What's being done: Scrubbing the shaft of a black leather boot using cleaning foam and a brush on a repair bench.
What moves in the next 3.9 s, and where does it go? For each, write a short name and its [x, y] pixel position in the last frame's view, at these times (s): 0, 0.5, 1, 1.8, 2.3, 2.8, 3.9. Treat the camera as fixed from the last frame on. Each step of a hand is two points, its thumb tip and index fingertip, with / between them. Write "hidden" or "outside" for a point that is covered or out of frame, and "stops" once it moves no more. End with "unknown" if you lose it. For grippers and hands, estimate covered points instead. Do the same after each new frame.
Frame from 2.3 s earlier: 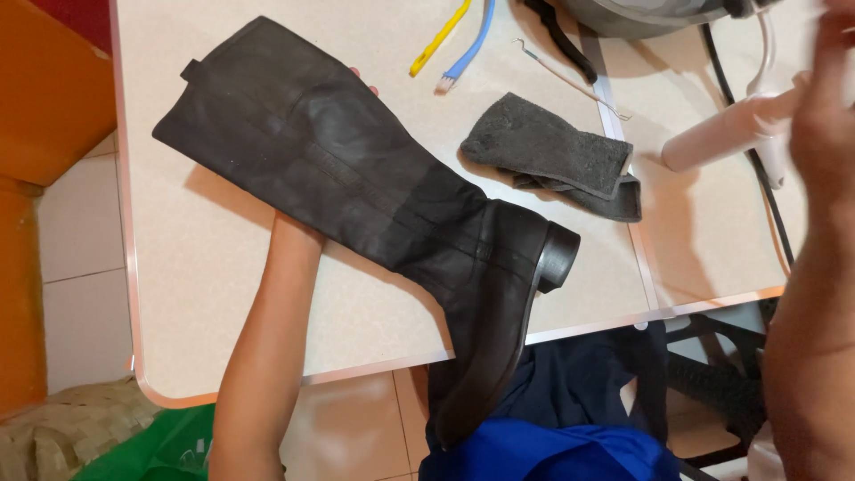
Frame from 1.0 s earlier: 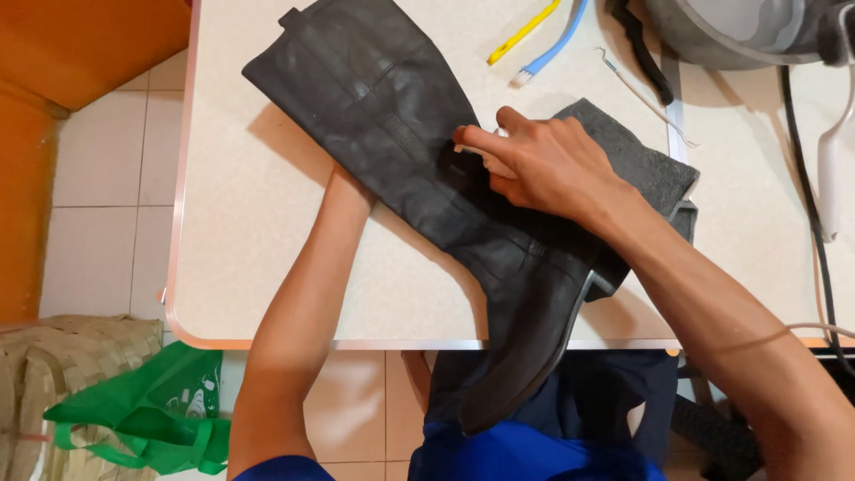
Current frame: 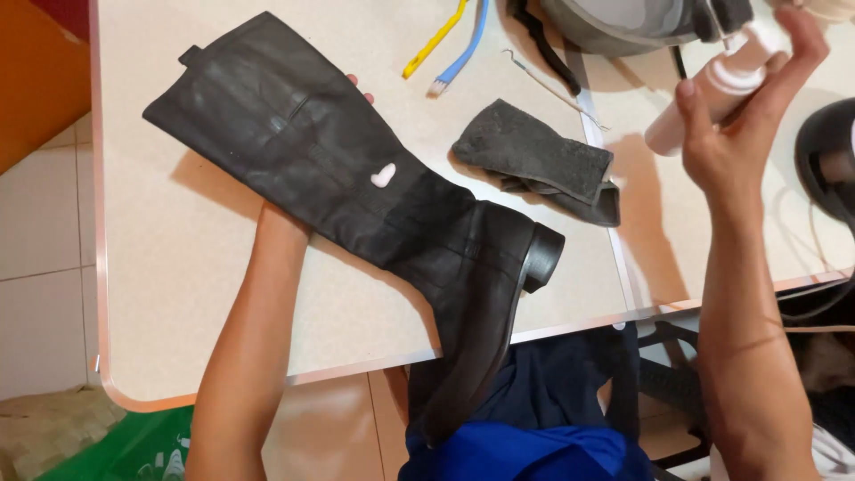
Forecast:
tall black leather boot: [381, 203] [373, 213] [379, 222] [379, 220] [374, 216] [378, 220] [378, 226]
pale pink foam pump bottle: [705, 99] [672, 129] stops
white-handled sponge brush: [728, 37] [728, 37] [706, 87] [453, 175] [497, 172] [492, 178] [453, 166]
left hand: [345, 146]/[376, 126] [335, 115]/[371, 91] [313, 119]/[345, 111] [325, 92]/[342, 64] [328, 93]/[342, 62] [334, 95]/[350, 65] [337, 99]/[355, 70]
right hand: [683, 81]/[767, 18] [746, 110]/[763, 80] [659, 145]/[662, 92] [475, 192]/[442, 164] [505, 182]/[475, 151] [500, 193]/[467, 166] [474, 186]/[422, 164]

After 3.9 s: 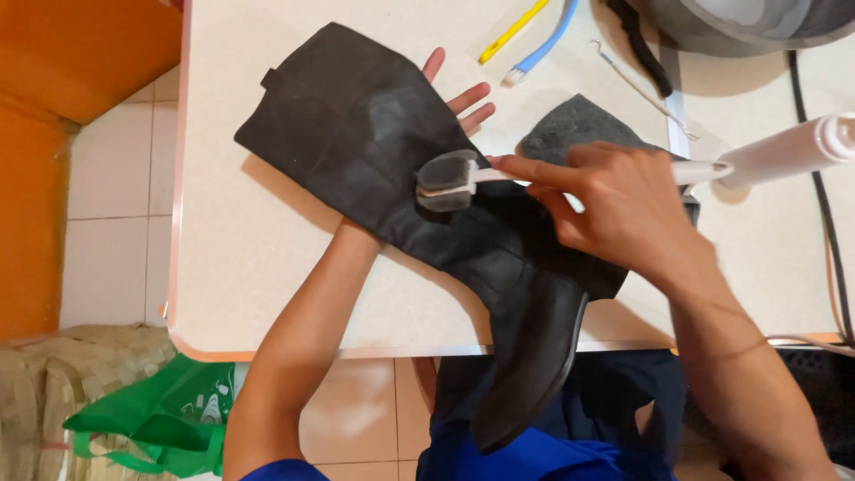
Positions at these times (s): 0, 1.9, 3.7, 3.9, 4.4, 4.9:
white-handled sponge brush: [561, 175] hidden [752, 68] [579, 176] [552, 175] [549, 173]
right hand: [551, 188]/[499, 160] outside [774, 90]/[757, 32] [580, 174]/[547, 138] [556, 175]/[517, 154] [546, 179]/[509, 157]

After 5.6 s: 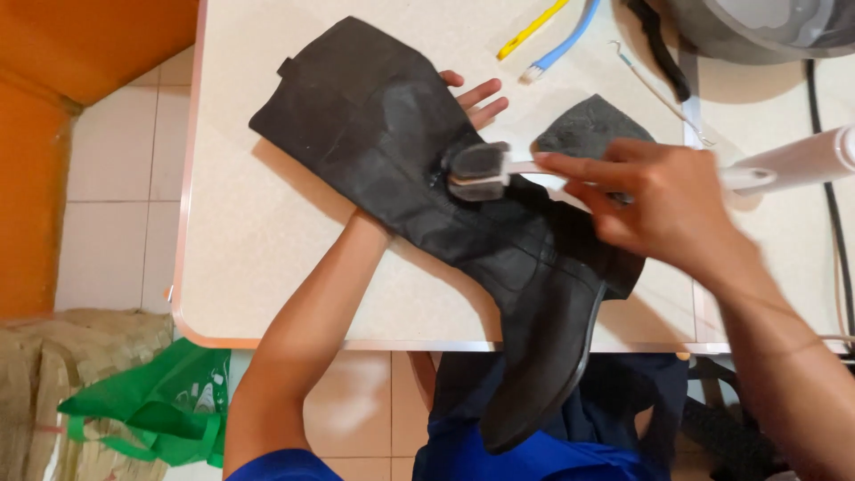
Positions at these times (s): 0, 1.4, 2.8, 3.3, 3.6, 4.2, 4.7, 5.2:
white-handled sponge brush: [598, 171] [592, 143] [605, 180] [623, 155] [597, 137] [596, 148] [605, 183] [582, 185]
left hand: [443, 94]/[450, 87] [423, 78]/[454, 72] [424, 85]/[458, 77] [425, 77]/[461, 60] [428, 77]/[465, 55] [443, 90]/[464, 57] [431, 79]/[466, 58] [436, 81]/[467, 57]
right hand: [577, 183]/[540, 156] [574, 150]/[535, 119] [578, 194]/[530, 166] [589, 168]/[550, 134] [570, 153]/[529, 124] [568, 155]/[531, 131] [577, 200]/[533, 172] [566, 201]/[518, 171]

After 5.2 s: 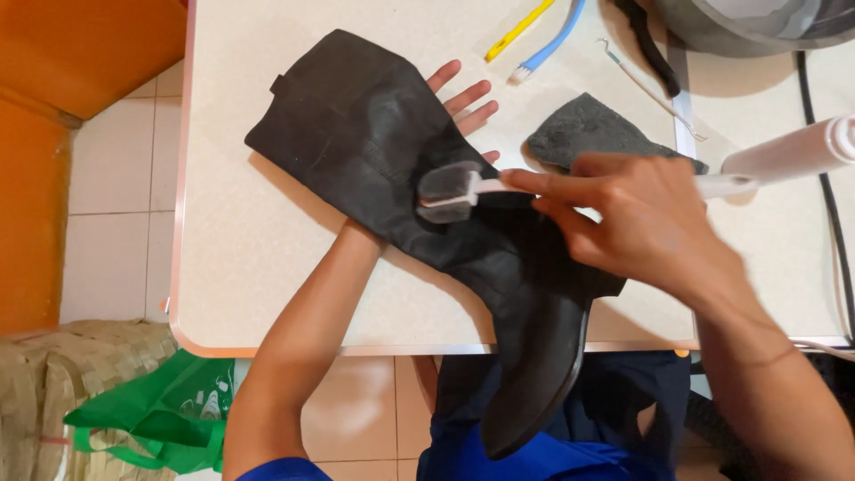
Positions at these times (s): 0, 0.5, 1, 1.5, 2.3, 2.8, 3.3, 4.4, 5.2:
tall black leather boot: [441, 220] [432, 206] [433, 210] [440, 217] [423, 208] [424, 206] [429, 217] [434, 207] [422, 239]
white-handled sponge brush: [574, 187] [573, 201] [596, 193] [594, 178] [574, 219] [564, 223] hidden [812, 189] [812, 189]
dark grey folded cloth: [601, 138] [601, 138] [601, 138] [601, 138] [601, 138] [601, 138] [601, 138] [601, 138] [463, 184]
left hand: [427, 88]/[457, 62] [425, 85]/[458, 63] [432, 86]/[462, 62] [431, 97]/[446, 92] [404, 109]/[417, 120] [395, 113]/[416, 120] [411, 97]/[430, 98] [404, 88]/[425, 86] [403, 104]/[414, 101]
right hand: [559, 203]/[510, 175] [555, 215]/[505, 193] [572, 208]/[521, 185] [573, 196]/[518, 175] [563, 229]/[504, 202] [555, 234]/[494, 209] [816, 189]/[808, 106] unknown

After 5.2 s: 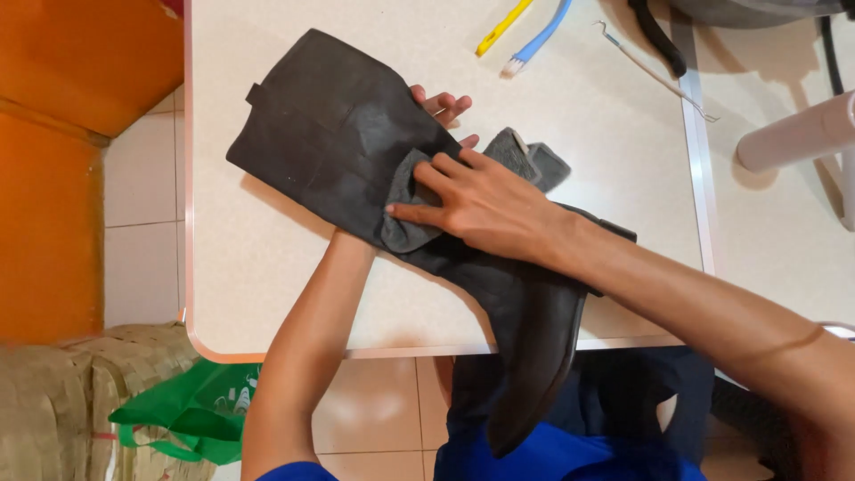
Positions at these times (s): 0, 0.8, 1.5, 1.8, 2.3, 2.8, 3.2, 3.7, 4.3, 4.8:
tall black leather boot: [430, 240] [438, 224] [437, 217] [447, 211] [445, 214] [439, 211] [442, 203] [426, 192] [448, 205] [459, 224]
pale pink foam pump bottle: [804, 135] [804, 135] [804, 135] [804, 135] [804, 135] [805, 138] [758, 164] [482, 224] [564, 186] [811, 165]
dark grey folded cloth: [461, 191] [474, 160] [490, 155] [509, 118] [585, 72] [615, 102] stops
left hand: [404, 105]/[415, 101] [447, 126]/[465, 89] [431, 107]/[443, 105] [432, 116]/[446, 110] [432, 103]/[436, 105] [430, 97]/[432, 111] [420, 91]/[425, 102] [417, 58]/[426, 63] [419, 74]/[431, 78] [422, 130]/[437, 133]
right hand: [435, 196]/[391, 201] [484, 154]/[417, 162] [495, 164]/[443, 169] [528, 139]/[489, 131] [574, 92]/[553, 89] [788, 84]/[852, 95] [790, 98]/[821, 84] [456, 232]/[397, 224] [539, 203]/[539, 125] [767, 164]/outside

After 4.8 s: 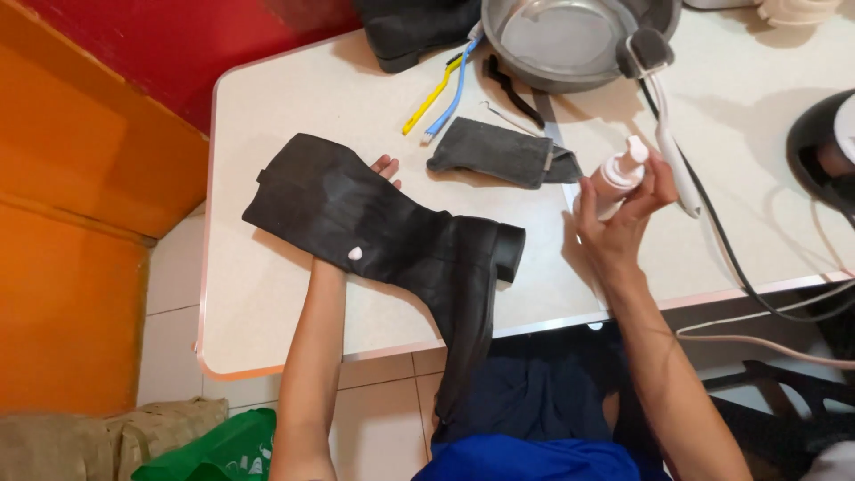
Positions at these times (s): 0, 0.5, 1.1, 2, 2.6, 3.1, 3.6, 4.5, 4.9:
tall black leather boot: [394, 240] [404, 225] [407, 224] [401, 215] [394, 221] [400, 221] stops
pale pink foam pump bottle: [616, 180] [635, 179] [625, 179] stops
white-handled sponge brush: [665, 127] [665, 127] [665, 127] [721, 132] [420, 205] [429, 181] [445, 164] [443, 165] [435, 166]
left hand: [363, 172]/[373, 174] [361, 152]/[372, 150] [352, 151]/[366, 144] [353, 117]/[369, 105] [371, 120]/[392, 110] [376, 120]/[395, 110] [382, 123]/[398, 114] [376, 125]/[393, 113] [376, 124]/[391, 112]
right hand: [584, 180]/[655, 158] [604, 184]/[682, 177] [698, 209]/[707, 201] [708, 159]/[719, 139] [426, 219]/[402, 198] [434, 210]/[401, 189] [441, 195]/[410, 180] [445, 185]/[411, 174] [433, 185]/[397, 176]

